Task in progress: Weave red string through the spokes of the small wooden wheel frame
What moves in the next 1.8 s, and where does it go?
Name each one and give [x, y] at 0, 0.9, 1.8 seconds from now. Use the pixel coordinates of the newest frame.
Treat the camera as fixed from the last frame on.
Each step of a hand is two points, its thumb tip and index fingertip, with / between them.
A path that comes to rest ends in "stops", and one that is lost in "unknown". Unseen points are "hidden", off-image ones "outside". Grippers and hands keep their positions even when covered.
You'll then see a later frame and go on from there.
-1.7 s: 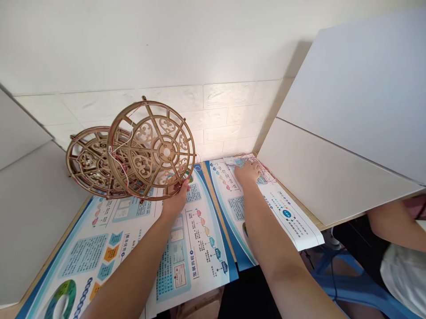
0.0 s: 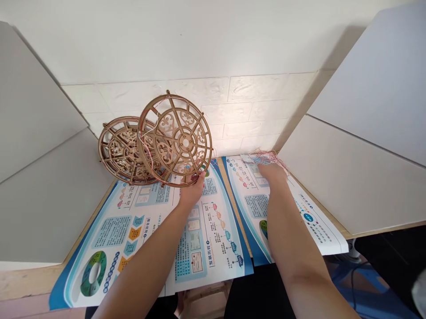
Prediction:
small wooden wheel frame: [176, 141] [198, 145] [206, 150]
left hand: [204, 172]/[204, 175] [213, 181]/[211, 185] [215, 184]/[213, 188]

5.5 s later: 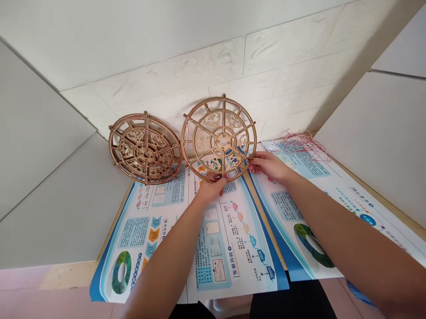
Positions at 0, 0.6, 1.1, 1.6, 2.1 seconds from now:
right hand: [247, 162]/[248, 164] [248, 163]/[248, 163] [249, 163]/[248, 163] [247, 163]/[248, 163] [252, 159]/[249, 155]

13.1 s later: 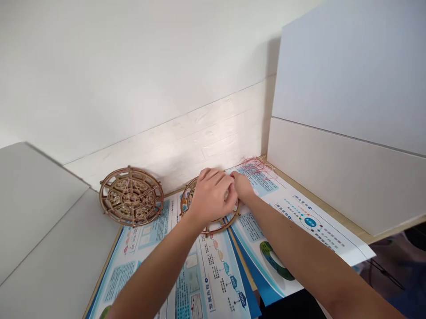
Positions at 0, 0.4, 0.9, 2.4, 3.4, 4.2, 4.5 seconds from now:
small wooden wheel frame: [209, 206] [210, 202] [202, 190] [166, 178] [172, 179] [177, 178] [173, 178]
piece of red string: hidden hidden hidden [153, 199] [156, 196] [167, 199] [205, 196]
left hand: [227, 186]/[229, 190] [177, 207]/[175, 203] [172, 205]/[180, 201] [180, 210]/[184, 201] [189, 211]/[191, 204] [188, 212]/[188, 204] [185, 211]/[184, 204]
right hand: [229, 181]/[230, 180] [224, 177]/[228, 174] [220, 172]/[229, 170] [191, 213]/[193, 213] [195, 211]/[202, 216] [195, 211]/[203, 215] [205, 197]/[212, 200]

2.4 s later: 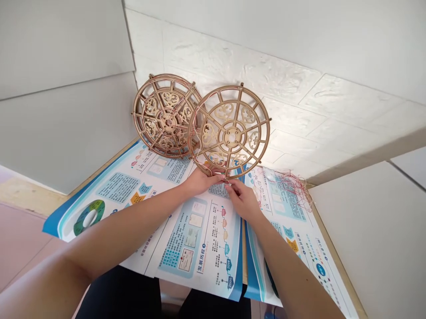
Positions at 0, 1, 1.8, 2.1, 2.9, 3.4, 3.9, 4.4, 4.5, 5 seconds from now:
small wooden wheel frame: [230, 132] [233, 138] [237, 141] [232, 138] [232, 140] [235, 147] [234, 144] [237, 147] [239, 149] [242, 154]
piece of red string: [198, 142] [204, 142] [209, 153] [248, 180] [259, 179] [256, 183] [246, 181] [250, 178] [250, 178] [249, 182]
left hand: [228, 177]/[230, 169] [234, 184]/[233, 177] [226, 182]/[228, 174] [221, 178]/[223, 170] [224, 178]/[223, 171] [223, 181]/[225, 174] [223, 179]/[223, 173] [226, 182]/[227, 174] [227, 183]/[229, 175] [228, 187]/[231, 182]
right hand: [227, 186]/[224, 185] [232, 187]/[233, 195] [230, 186]/[232, 194] [250, 182]/[251, 188] [263, 178]/[261, 178] [267, 183]/[264, 183] [244, 185]/[244, 186] [253, 181]/[249, 181] [252, 182]/[249, 182] [252, 185]/[248, 187]

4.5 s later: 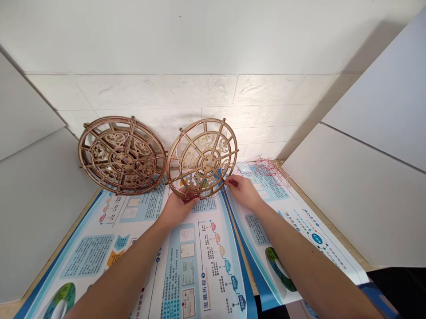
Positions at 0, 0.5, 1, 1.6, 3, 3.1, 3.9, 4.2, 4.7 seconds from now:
piece of red string: [225, 181] [226, 184] [227, 183] [229, 182] [227, 184] [227, 183] [227, 185] [232, 182] [242, 169]
right hand: [228, 183]/[225, 185] [229, 186]/[227, 189] [229, 185]/[229, 183] [230, 183]/[230, 184] [229, 185]/[228, 187] [229, 184]/[228, 187] [228, 184]/[228, 186] [233, 182]/[232, 184] [245, 170]/[242, 170]

